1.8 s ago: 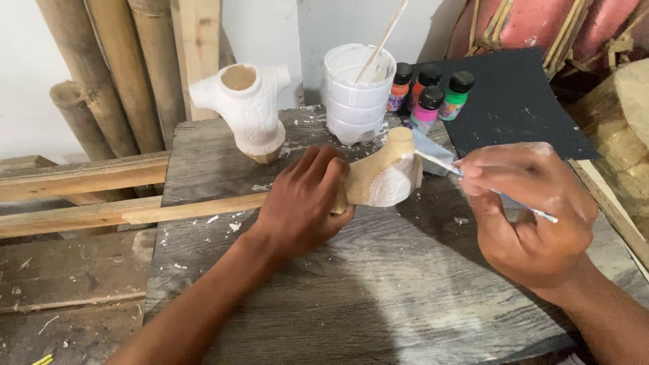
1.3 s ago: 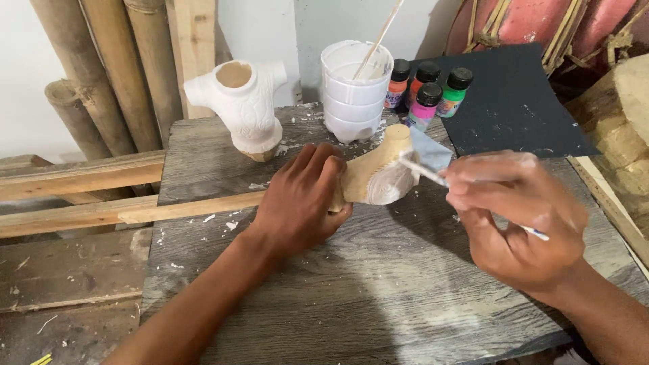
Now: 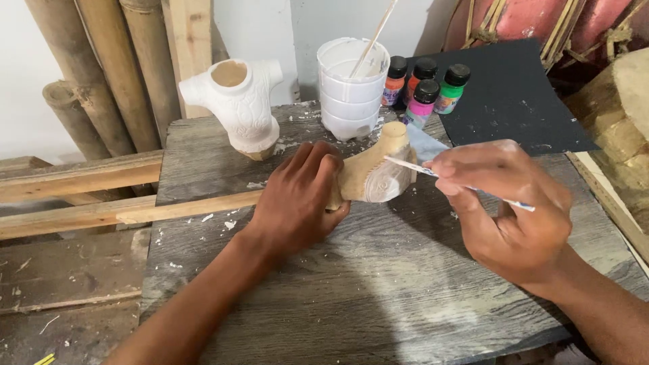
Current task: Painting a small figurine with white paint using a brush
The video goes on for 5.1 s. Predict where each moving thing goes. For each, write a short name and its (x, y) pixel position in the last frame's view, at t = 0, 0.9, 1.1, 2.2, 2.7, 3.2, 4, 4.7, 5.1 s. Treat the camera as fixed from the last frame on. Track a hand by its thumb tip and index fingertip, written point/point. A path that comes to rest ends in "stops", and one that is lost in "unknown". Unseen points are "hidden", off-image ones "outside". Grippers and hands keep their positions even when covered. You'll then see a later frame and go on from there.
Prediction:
thin blue paintbrush: (459, 184) (471, 179) (471, 180) (475, 176) (470, 179) (490, 168) (482, 176) (484, 175) (493, 166)
right hand: (445, 179)/(454, 175) (461, 175)/(471, 173) (461, 175)/(472, 172) (462, 173)/(477, 169) (457, 176)/(468, 169) (477, 160)/(490, 160) (465, 169)/(474, 171) (473, 169)/(479, 165) (479, 158)/(489, 155)

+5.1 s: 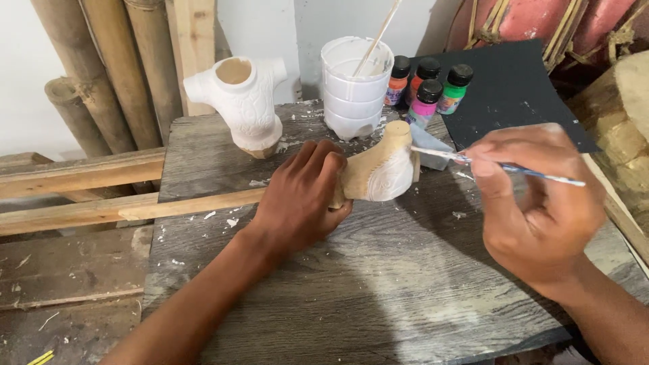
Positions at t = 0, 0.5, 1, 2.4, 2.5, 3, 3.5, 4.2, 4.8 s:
thin blue paintbrush: (498, 165) (499, 166) (501, 164) (491, 163) (490, 163) (495, 159) (495, 171) (495, 169) (475, 180)
right hand: (483, 157)/(493, 155) (485, 158)/(493, 159) (486, 155)/(498, 153) (478, 159)/(488, 153) (478, 158)/(487, 152) (483, 155)/(495, 144) (483, 167)/(493, 162) (482, 157)/(487, 158) (464, 178)/(472, 172)

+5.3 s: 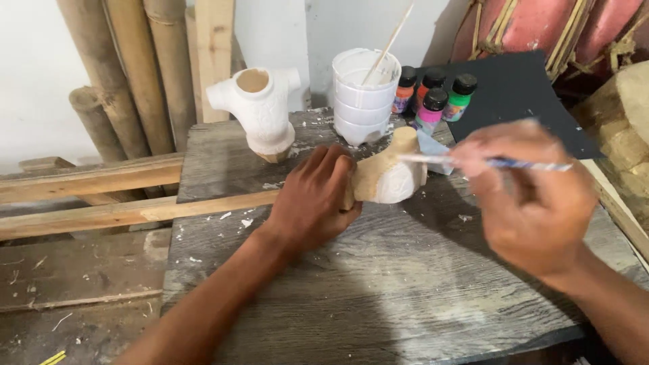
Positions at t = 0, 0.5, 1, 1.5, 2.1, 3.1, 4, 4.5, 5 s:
thin blue paintbrush: (485, 162) (381, 35) (352, 61) (384, 57) (433, 52) (448, 51) (468, 101) (495, 138) (481, 157)
right hand: (465, 158)/(477, 150) (372, 40)/(380, 41) (370, 75)/(357, 82) unknown

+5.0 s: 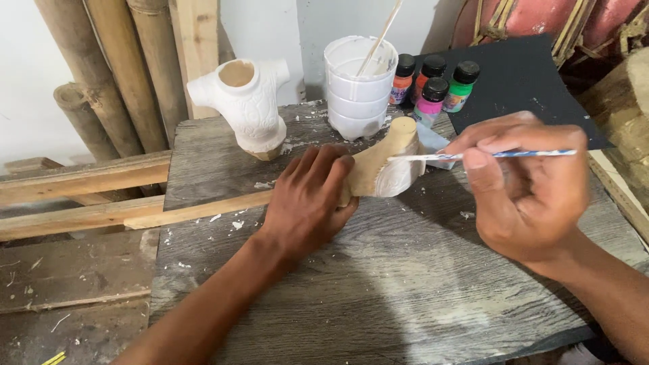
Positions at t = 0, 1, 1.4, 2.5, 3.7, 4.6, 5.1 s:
thin blue paintbrush: (482, 155) (456, 174) (481, 167) (466, 156) (459, 159) (452, 162) (451, 167)
right hand: (477, 154)/(503, 148) (458, 173)/(474, 164) (472, 164)/(491, 157) (467, 153)/(482, 138) (457, 158)/(473, 142) (453, 162)/(465, 146) (451, 168)/(465, 155)

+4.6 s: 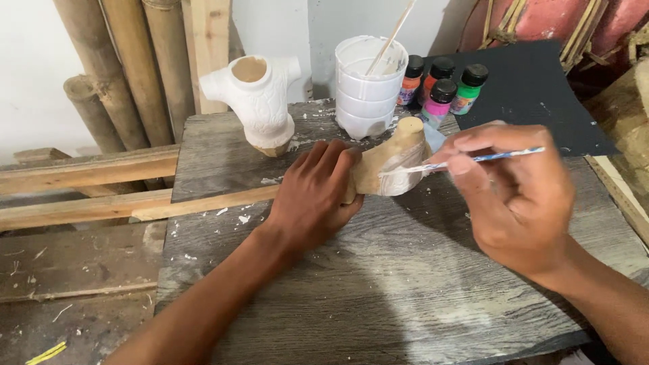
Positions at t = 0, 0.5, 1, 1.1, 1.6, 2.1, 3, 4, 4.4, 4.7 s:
thin blue paintbrush: (461, 162) (460, 166) (462, 163) (470, 162) (472, 163) (471, 168) (458, 169) (471, 178) (457, 178) (464, 184)
right hand: (462, 161)/(475, 147) (460, 168)/(474, 155) (460, 167)/(469, 151) (467, 165)/(478, 151) (464, 165)/(474, 152) (465, 170)/(468, 157) (457, 171)/(459, 160) (463, 178)/(467, 171) (457, 179)/(455, 171) (463, 184)/(463, 177)

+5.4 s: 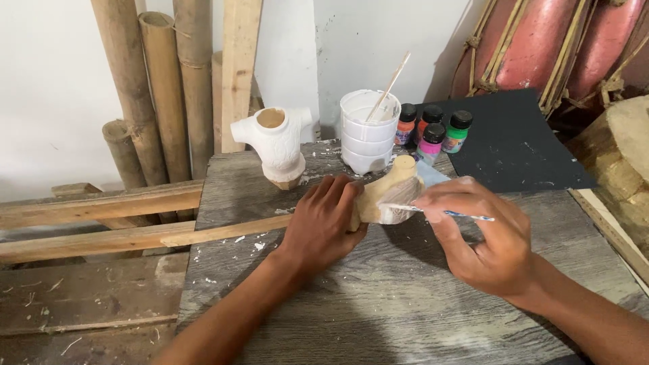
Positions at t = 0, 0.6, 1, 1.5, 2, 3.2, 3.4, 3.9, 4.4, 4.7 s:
thin blue paintbrush: (437, 211) (435, 214) (438, 214) (434, 213) (433, 213) (438, 213) (438, 211) (435, 213) (425, 224) (426, 227)
right hand: (435, 213)/(431, 205) (436, 217)/(430, 209) (440, 217)/(433, 210) (436, 215)/(429, 206) (433, 216)/(426, 207) (439, 216)/(431, 207) (438, 214)/(431, 205) (437, 217)/(429, 207) (428, 229)/(422, 219) (427, 231)/(421, 221)

